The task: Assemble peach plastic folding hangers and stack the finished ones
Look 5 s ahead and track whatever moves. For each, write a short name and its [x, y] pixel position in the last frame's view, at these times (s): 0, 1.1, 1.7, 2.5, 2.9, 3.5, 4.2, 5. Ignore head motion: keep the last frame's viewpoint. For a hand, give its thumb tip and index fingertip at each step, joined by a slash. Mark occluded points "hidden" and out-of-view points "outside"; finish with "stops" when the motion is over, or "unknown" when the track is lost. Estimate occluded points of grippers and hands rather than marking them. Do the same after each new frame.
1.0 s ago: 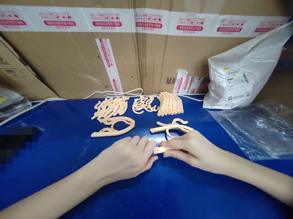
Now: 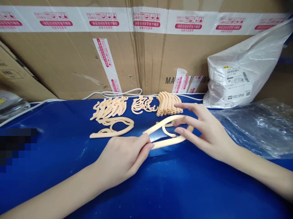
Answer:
peach folding hanger body with hook: [179, 135] [174, 136] [175, 136] [173, 139] [172, 138] [169, 139] [164, 145] [159, 148]
small peach hanger extension arm: [159, 125] [148, 128] [156, 137] [156, 139] [157, 137] [151, 141] [150, 137] [152, 133]
left hand: [149, 144]/[145, 149] [137, 146]/[145, 143] [148, 152]/[145, 146] [144, 145]/[144, 145] [145, 144]/[147, 140] [144, 148]/[145, 145] [139, 138]/[147, 135] [152, 142]/[150, 129]
right hand: [178, 130]/[175, 128] [177, 127]/[173, 118] [176, 129]/[173, 123] [176, 126]/[173, 126] [176, 127]/[173, 126] [174, 132]/[167, 132] [169, 143]/[165, 146] [167, 168]/[160, 150]

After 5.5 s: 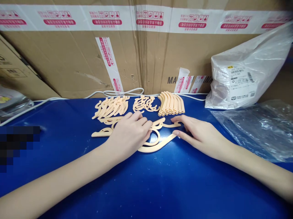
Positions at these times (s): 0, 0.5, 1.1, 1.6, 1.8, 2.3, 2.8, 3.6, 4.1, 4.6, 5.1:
peach folding hanger body with hook: [150, 136] [150, 138] [149, 138] [150, 139] [154, 139] [158, 140] [160, 137] [158, 137] [156, 141] [155, 138] [156, 138]
small peach hanger extension arm: [175, 125] [181, 127] [184, 123] [181, 129] [184, 122] [181, 128] [183, 128] [185, 135] [179, 141] [180, 135] [181, 138]
left hand: [151, 129]/[149, 128] [148, 131]/[146, 132] [149, 131]/[149, 131] [149, 132]/[148, 132] [158, 141]/[160, 135] [171, 152]/[167, 146] [168, 144]/[164, 149] [166, 145]/[163, 148] [165, 149]/[166, 148] [165, 145]/[165, 145] [165, 148]/[164, 146]
right hand: [176, 130]/[174, 123] [180, 128]/[180, 122] [190, 125]/[188, 124] [181, 130]/[181, 132] [183, 126]/[183, 128] [182, 129]/[177, 133] [183, 128]/[189, 138] [177, 136]/[186, 144] [172, 143]/[180, 147] [171, 137]/[180, 144] [172, 142]/[183, 145]

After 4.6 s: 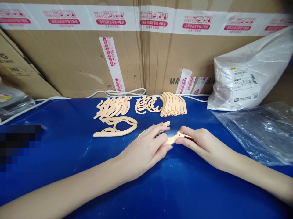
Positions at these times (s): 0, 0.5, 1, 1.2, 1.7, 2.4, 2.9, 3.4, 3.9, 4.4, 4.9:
peach folding hanger body with hook: [160, 138] [161, 139] [162, 139] [163, 139] [163, 139] [164, 140] [163, 145] [159, 149] [158, 153] [159, 145] [163, 149]
small peach hanger extension arm: [186, 136] [187, 139] hidden hidden hidden hidden [196, 133] [175, 145] [169, 163] [169, 150] [169, 150]
left hand: [170, 146]/[171, 146] [171, 149]/[169, 147] [171, 150]/[171, 147] [173, 151]/[170, 150] [172, 149]/[169, 152] [172, 152]/[170, 154] [166, 140]/[167, 146] [159, 134]/[161, 131] [160, 138]/[162, 130] [164, 142]/[166, 132] [155, 139]/[166, 137]
right hand: [177, 137]/[186, 145] [178, 143]/[189, 146] [180, 146]/[190, 144] [181, 146]/[190, 144] [181, 145]/[191, 145] [181, 147]/[189, 144] [188, 151]/[192, 155] [189, 153]/[181, 160] [181, 175]/[179, 176] [183, 155]/[173, 158] [184, 140]/[177, 143]

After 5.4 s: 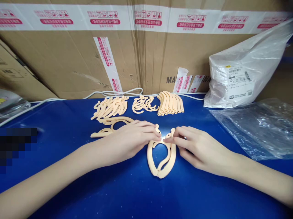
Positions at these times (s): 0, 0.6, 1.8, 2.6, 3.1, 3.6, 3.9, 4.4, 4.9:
peach folding hanger body with hook: [161, 153] [166, 157] [160, 133] [161, 131] [121, 120] [115, 124] stops
left hand: [148, 140]/[163, 142] [154, 160]/[162, 136] [156, 150]/[161, 118] [158, 149]/[161, 115] [120, 132]/[124, 104] [113, 135]/[118, 114] [112, 135]/[117, 116] [113, 134]/[118, 116] [99, 138]/[101, 117]
right hand: [179, 146]/[166, 143] [183, 148]/[164, 139] [177, 130]/[182, 139] [177, 131]/[180, 138] [178, 135]/[173, 131] [174, 139]/[169, 135] stops

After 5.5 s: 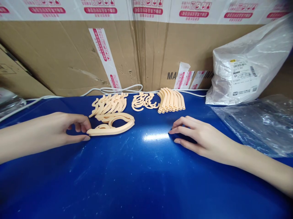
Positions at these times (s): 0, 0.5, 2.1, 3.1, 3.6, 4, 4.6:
peach folding hanger body with hook: [113, 123] [113, 123] [113, 123] [113, 124] [113, 124] [108, 123] [106, 124]
folded peach plastic hanger: [113, 128] [113, 128] [113, 128] [113, 128] [113, 128] [108, 128] [106, 128]
left hand: [92, 135]/[89, 133] [92, 134]/[88, 134] [91, 118]/[93, 114] [110, 137]/[112, 107] [105, 132]/[108, 106] [100, 132]/[103, 107] [95, 133]/[98, 104]

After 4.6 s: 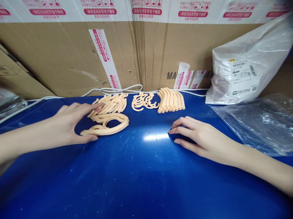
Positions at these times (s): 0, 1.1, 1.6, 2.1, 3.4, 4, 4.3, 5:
pair of curved peach hanger arms: hidden hidden hidden hidden [181, 99] [183, 99] [187, 99] [168, 126]
left hand: [95, 133]/[99, 104] [89, 133]/[78, 138] [97, 113]/[101, 108] [155, 141]/[156, 122] [154, 139]/[155, 122] unknown
right hand: [178, 141]/[170, 136] [177, 140]/[170, 135] [178, 140]/[171, 135] [176, 140]/[166, 131] [178, 94]/[183, 91] [180, 95]/[183, 90] [183, 97]/[184, 91] [176, 128]/[172, 121]

